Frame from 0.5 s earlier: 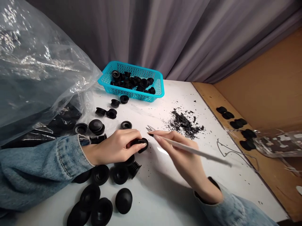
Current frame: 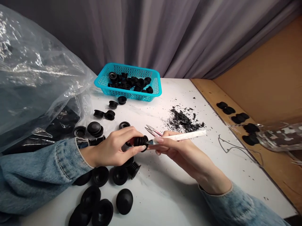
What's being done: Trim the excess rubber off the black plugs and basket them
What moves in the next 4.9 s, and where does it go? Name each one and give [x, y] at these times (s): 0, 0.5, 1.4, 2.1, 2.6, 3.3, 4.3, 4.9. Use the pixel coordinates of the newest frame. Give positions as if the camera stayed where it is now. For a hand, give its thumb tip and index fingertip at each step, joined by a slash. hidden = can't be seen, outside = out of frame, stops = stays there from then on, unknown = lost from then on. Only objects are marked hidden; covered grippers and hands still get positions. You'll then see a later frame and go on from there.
black ribbed rubber plug: [141, 143] [142, 142] [136, 144] [136, 147] [136, 147] [136, 146] [135, 146] [140, 139]
craft knife with long white handle: [178, 137] [186, 139] [176, 137] [188, 156] [174, 177] [187, 152] [187, 155] [176, 139]
left hand: [142, 147]/[144, 142] [140, 145]/[146, 139] [136, 143]/[140, 145] [137, 144]/[139, 148] [138, 146]/[139, 149] [136, 144]/[139, 148] [136, 144]/[137, 149] [140, 144]/[145, 134]
right hand: [156, 138]/[164, 145] [154, 138]/[161, 150] [153, 139]/[160, 146] [150, 147]/[152, 155] [148, 148]/[143, 155] [150, 147]/[157, 156] [153, 142]/[153, 148] [153, 139]/[160, 147]

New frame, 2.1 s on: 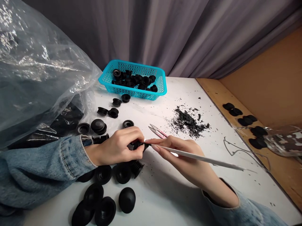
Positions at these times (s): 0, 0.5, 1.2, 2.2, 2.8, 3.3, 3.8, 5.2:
black ribbed rubber plug: [141, 146] [140, 146] [141, 145] [140, 145] [144, 137] [144, 131] [147, 135] [145, 148]
craft knife with long white handle: [196, 157] [179, 178] [195, 153] [195, 156] [183, 140] [193, 149] [192, 144] [186, 138]
left hand: [142, 143]/[143, 147] [142, 144]/[143, 148] [141, 143]/[144, 147] [141, 143]/[142, 148] [144, 143]/[150, 133] [145, 138]/[149, 125] [148, 145]/[153, 128] [150, 153]/[136, 155]
right hand: [155, 146]/[157, 155] [153, 147]/[147, 154] [155, 146]/[162, 156] [158, 141]/[158, 147] [158, 139]/[165, 146] [157, 145]/[163, 153] [161, 138]/[164, 147] [161, 139]/[169, 148]

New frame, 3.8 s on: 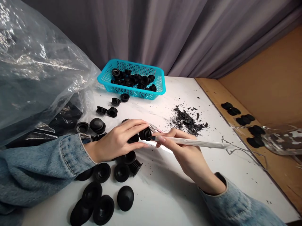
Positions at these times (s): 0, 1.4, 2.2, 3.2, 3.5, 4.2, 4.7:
black ribbed rubber plug: [145, 134] [144, 147] [141, 151] [145, 143] [145, 142] [143, 138] [145, 136]
craft knife with long white handle: [190, 143] [183, 137] [187, 155] [182, 137] [178, 138] [190, 135] [212, 186]
left hand: [146, 144]/[152, 127] [148, 152]/[134, 154] [148, 158]/[133, 160] [150, 150]/[144, 147] [148, 148]/[145, 147] [147, 141]/[140, 142] [146, 139]/[147, 138]
right hand: [158, 137]/[162, 145] [159, 138]/[167, 146] [150, 149]/[155, 158] [160, 139]/[168, 144] [161, 139]/[167, 142] [171, 131]/[178, 142] [164, 156]/[158, 160]

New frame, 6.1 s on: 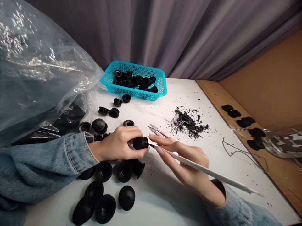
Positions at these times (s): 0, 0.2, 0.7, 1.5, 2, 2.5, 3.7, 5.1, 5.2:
black ribbed rubber plug: [141, 143] [141, 143] [140, 140] [136, 86] hidden hidden hidden hidden hidden
craft knife with long white handle: [202, 169] [198, 171] [193, 153] [170, 84] [168, 168] [176, 167] [193, 143] [208, 152] [205, 153]
black ribbed rubber plug: [132, 161] [132, 161] [132, 161] [132, 161] [132, 161] [131, 158] [141, 138] [141, 142] [142, 138]
left hand: [146, 146]/[141, 145] [144, 145]/[139, 145] [146, 145]/[138, 143] [122, 105]/[113, 116] [123, 107]/[113, 115] [125, 105]/[120, 117] [148, 151]/[150, 134] [150, 149]/[149, 139] [149, 147]/[150, 135]
right hand: [159, 151]/[160, 157] [160, 149]/[155, 151] [156, 144]/[161, 155] [141, 93]/[145, 97] [139, 169]/[128, 170] [142, 166]/[132, 163] [166, 137]/[172, 146] [170, 139]/[176, 150] [168, 141]/[173, 152]

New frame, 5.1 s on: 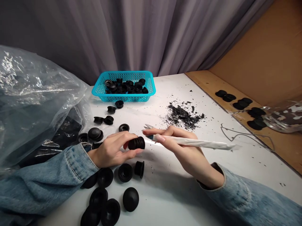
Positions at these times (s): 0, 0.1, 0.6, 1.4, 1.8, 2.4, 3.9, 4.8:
craft knife with long white handle: [190, 143] [188, 144] [188, 141] [176, 117] [168, 115] [177, 126] [163, 162] [163, 119]
black ribbed rubber plug: [137, 144] [137, 141] [137, 138] [133, 129] [132, 130] [130, 134] [129, 137] [132, 136]
left hand: [141, 149]/[140, 140] [141, 147]/[140, 136] [139, 143]/[142, 133] [133, 134]/[135, 125] [130, 133]/[132, 128] [130, 134]/[133, 133] [132, 138]/[133, 138] [133, 138]/[133, 133]
right hand: [155, 136]/[163, 146] [154, 138]/[161, 148] [152, 137]/[155, 146] [143, 125]/[154, 133] [142, 123]/[150, 129] [141, 131]/[150, 138] [141, 136]/[139, 144] [141, 128]/[152, 134]

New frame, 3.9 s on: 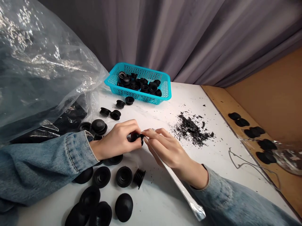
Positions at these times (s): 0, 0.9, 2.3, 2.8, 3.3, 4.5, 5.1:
craft knife with long white handle: [173, 176] [186, 128] [210, 132] [202, 131] [178, 126] [196, 160] [194, 162]
black ribbed rubber plug: [137, 137] [143, 138] [146, 129] [146, 132] [144, 132] [141, 140] [140, 141]
left hand: [140, 139]/[141, 140] [142, 140]/[144, 135] [148, 138]/[147, 122] [149, 141]/[149, 127] [147, 135]/[144, 130] [143, 139]/[139, 141] [144, 141]/[138, 142]
right hand: [151, 140]/[146, 148] [157, 132]/[167, 142] [163, 132]/[173, 145] [161, 129]/[168, 140] [156, 129]/[163, 132] [154, 144]/[150, 151] [153, 145]/[150, 151]

